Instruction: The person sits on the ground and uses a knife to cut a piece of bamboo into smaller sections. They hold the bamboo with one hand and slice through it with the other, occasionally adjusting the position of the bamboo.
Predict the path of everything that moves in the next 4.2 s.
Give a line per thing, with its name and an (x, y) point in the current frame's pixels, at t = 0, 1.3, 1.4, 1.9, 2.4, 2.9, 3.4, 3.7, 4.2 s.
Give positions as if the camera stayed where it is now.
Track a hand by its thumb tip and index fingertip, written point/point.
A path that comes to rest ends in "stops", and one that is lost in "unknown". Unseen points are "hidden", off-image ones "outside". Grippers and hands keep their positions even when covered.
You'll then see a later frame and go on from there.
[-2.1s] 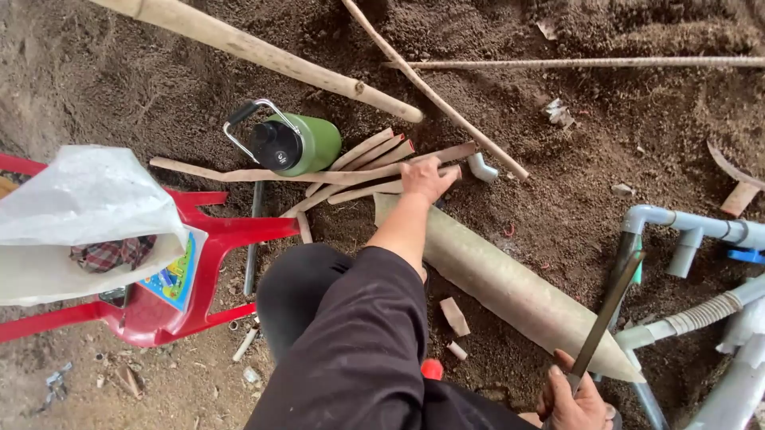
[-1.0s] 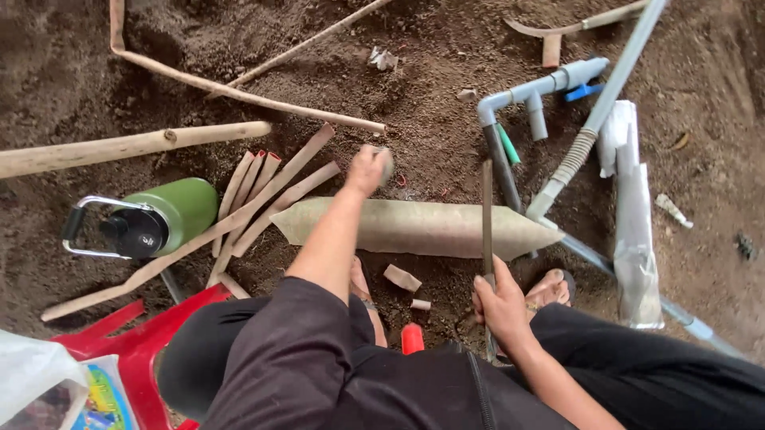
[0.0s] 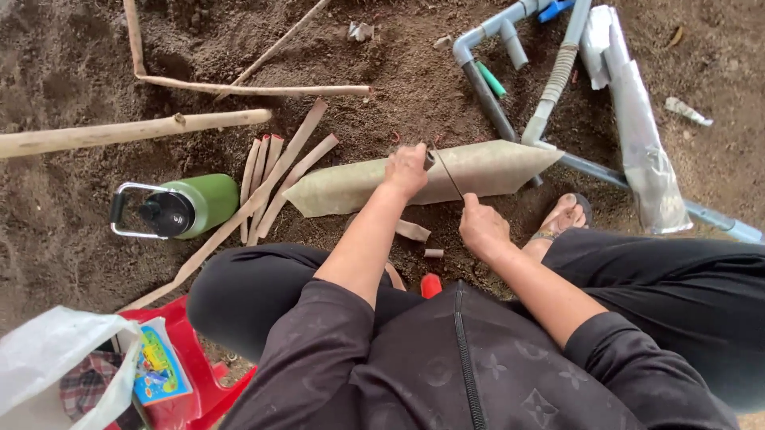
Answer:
long dark metal blade: (451, 177) (439, 177) (439, 176) (430, 162) (443, 172) (441, 178) (439, 186) (431, 174) (443, 189)
left hand: (421, 165)/(423, 152) (409, 168)/(405, 162) (410, 167)/(406, 160) (415, 169)/(412, 168) (414, 171)/(414, 174) (415, 169)/(412, 168) (418, 170)/(416, 164) (417, 172)/(415, 164) (426, 178)/(426, 173)
right hand: (469, 212)/(469, 205) (463, 215)/(460, 216) (462, 208)/(458, 208) (453, 196)/(451, 194) (467, 206)/(466, 206) (456, 217)/(459, 213) (458, 227)/(458, 226) (447, 201)/(446, 195) (458, 223)/(460, 220)

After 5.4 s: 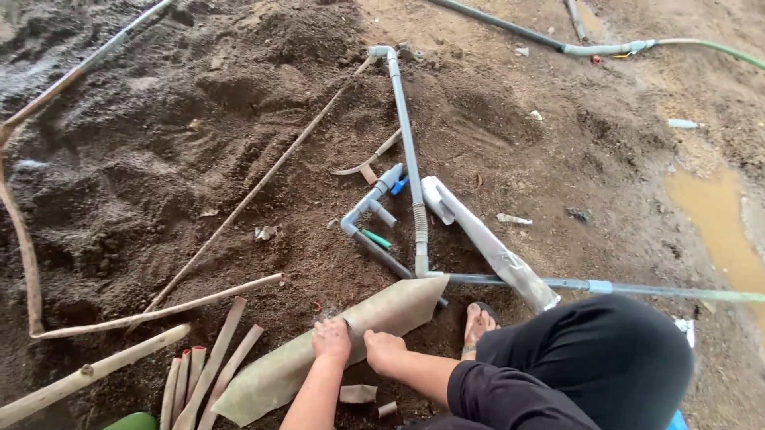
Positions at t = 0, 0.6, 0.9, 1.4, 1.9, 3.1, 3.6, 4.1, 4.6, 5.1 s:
long dark metal blade: (353, 326) (360, 335) (369, 338) (367, 334) (372, 336) (373, 321) (380, 332) (370, 321) (365, 319) (366, 327)
left hand: (339, 328)/(332, 321) (344, 335)/(339, 327) (342, 336)/(340, 328) (354, 337)/(347, 326) (348, 331)/(343, 328) (348, 313)/(345, 310) (355, 325)/(358, 326) (354, 329)/(354, 329) (352, 323)/(346, 318) (353, 329)/(350, 326)
right hand: (371, 345)/(374, 345) (379, 354)/(378, 348) (472, 312)/(472, 318) (393, 360)/(398, 360) (394, 360)/(400, 360) (394, 345)/(403, 345) (403, 357)/(408, 354) (391, 351)/(394, 351) (392, 347)/(399, 345) (393, 352)/(401, 355)

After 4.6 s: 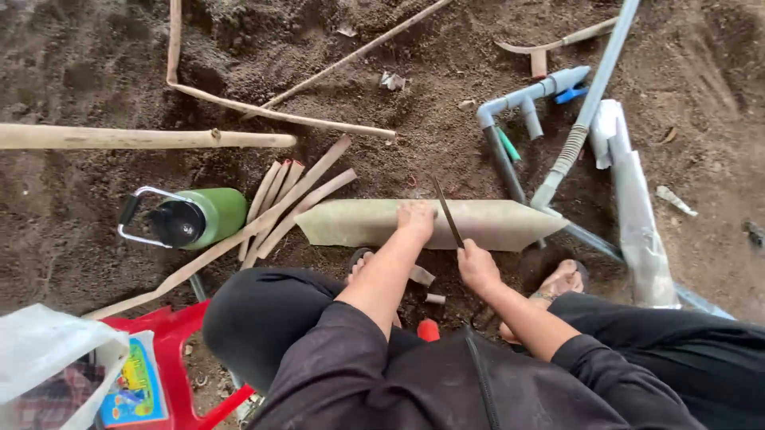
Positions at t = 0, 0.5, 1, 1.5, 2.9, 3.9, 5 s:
long dark metal blade: (447, 214) (445, 221) (445, 218) (443, 224) (437, 243) (434, 244) (444, 186)
grey PVC elbow fitting: hidden hidden (431, 215) (429, 214) hidden hidden (422, 188)
left hand: (430, 211)/(425, 204) (431, 216)/(427, 212) (425, 214)/(424, 214) (424, 214)/(422, 209) (417, 232)/(416, 228) (415, 229)/(416, 230) (435, 203)/(430, 181)
right hand: (459, 250)/(465, 252) (459, 255)/(463, 261) (455, 252)/(457, 256) (453, 254)/(454, 259) (448, 278)/(448, 283) (445, 272)/(446, 277) (460, 235)/(457, 236)

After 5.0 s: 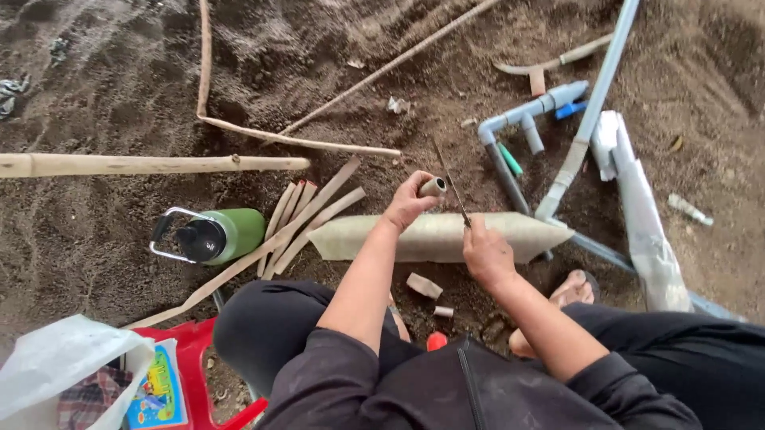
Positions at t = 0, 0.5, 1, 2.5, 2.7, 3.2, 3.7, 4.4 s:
long dark metal blade: (452, 184) (452, 225) (452, 235) (440, 227) (446, 244) (453, 231) (439, 221) (441, 229)
grey PVC elbow fitting: (433, 188) (431, 218) (426, 225) stops
left hand: (446, 201)/(441, 181) (433, 232)/(426, 220) (426, 234)/(421, 229) (422, 233)/(413, 225) stops
right hand: (470, 230)/(468, 232) (468, 258)/(471, 260) (462, 262)/(464, 268) (451, 259)/(452, 261) (459, 278)/(460, 280) (462, 250)/(465, 254) (457, 254)/(456, 254) (458, 261)/(454, 263)

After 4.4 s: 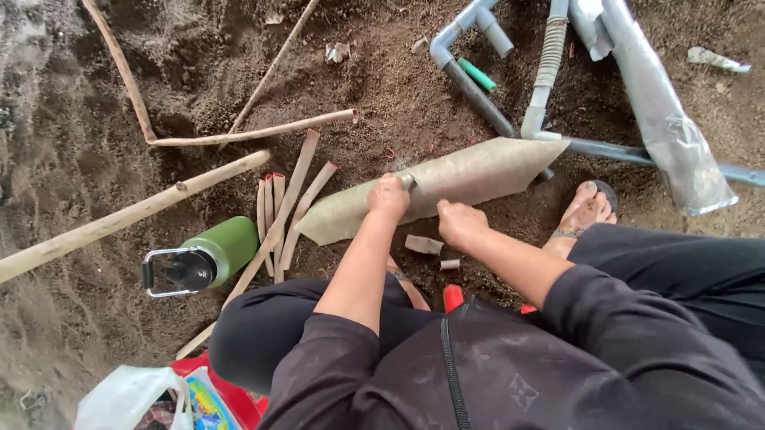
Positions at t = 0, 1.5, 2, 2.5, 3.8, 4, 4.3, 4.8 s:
long dark metal blade: (421, 188) (437, 177) (445, 181) (463, 193) (456, 180) (457, 178) (451, 177) (465, 155)
grey PVC elbow fitting: (406, 183) (431, 176) (432, 184) hidden (440, 174) (442, 179) (424, 185) (417, 177)
left hand: (405, 193)/(397, 188) (427, 189)/(423, 179) (425, 193)/(421, 182) (440, 189)/(440, 187) (434, 182)/(433, 180) (437, 191)/(435, 185) (422, 196)/(418, 189) (421, 191)/(413, 180)
right hand: (447, 217)/(446, 217) (462, 201)/(467, 204) (469, 205)/(472, 205) (483, 212)/(492, 210) (485, 205)/(493, 205) (476, 197)/(485, 194) (473, 205)/(482, 199) (493, 180)/(496, 173)

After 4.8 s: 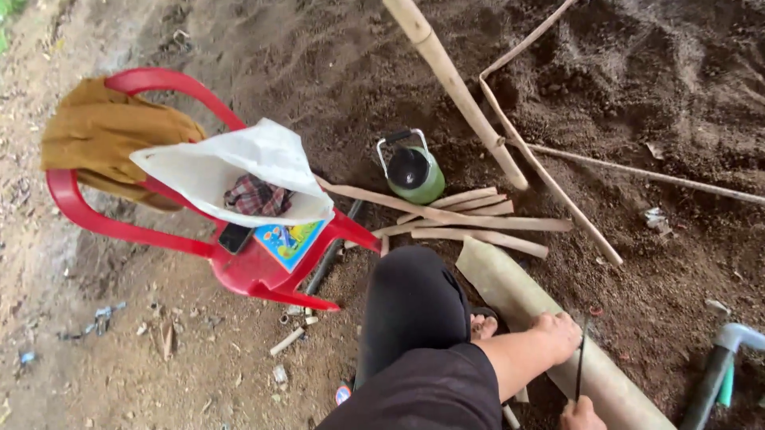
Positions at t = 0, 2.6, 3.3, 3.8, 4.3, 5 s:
long dark metal blade: (581, 361) (607, 421) (614, 409) (613, 410) stops
grey PVC elbow fitting: (574, 333) hidden (601, 382) (595, 391) (594, 395) (594, 388)
left hand: (563, 342)/(564, 329) (586, 393)/(585, 364) (578, 358)/(569, 359) (589, 385)/(585, 382) (586, 387)/(586, 385) (582, 385)/(583, 382)
right hand: (570, 398)/(576, 399) outside outside outside outside outside

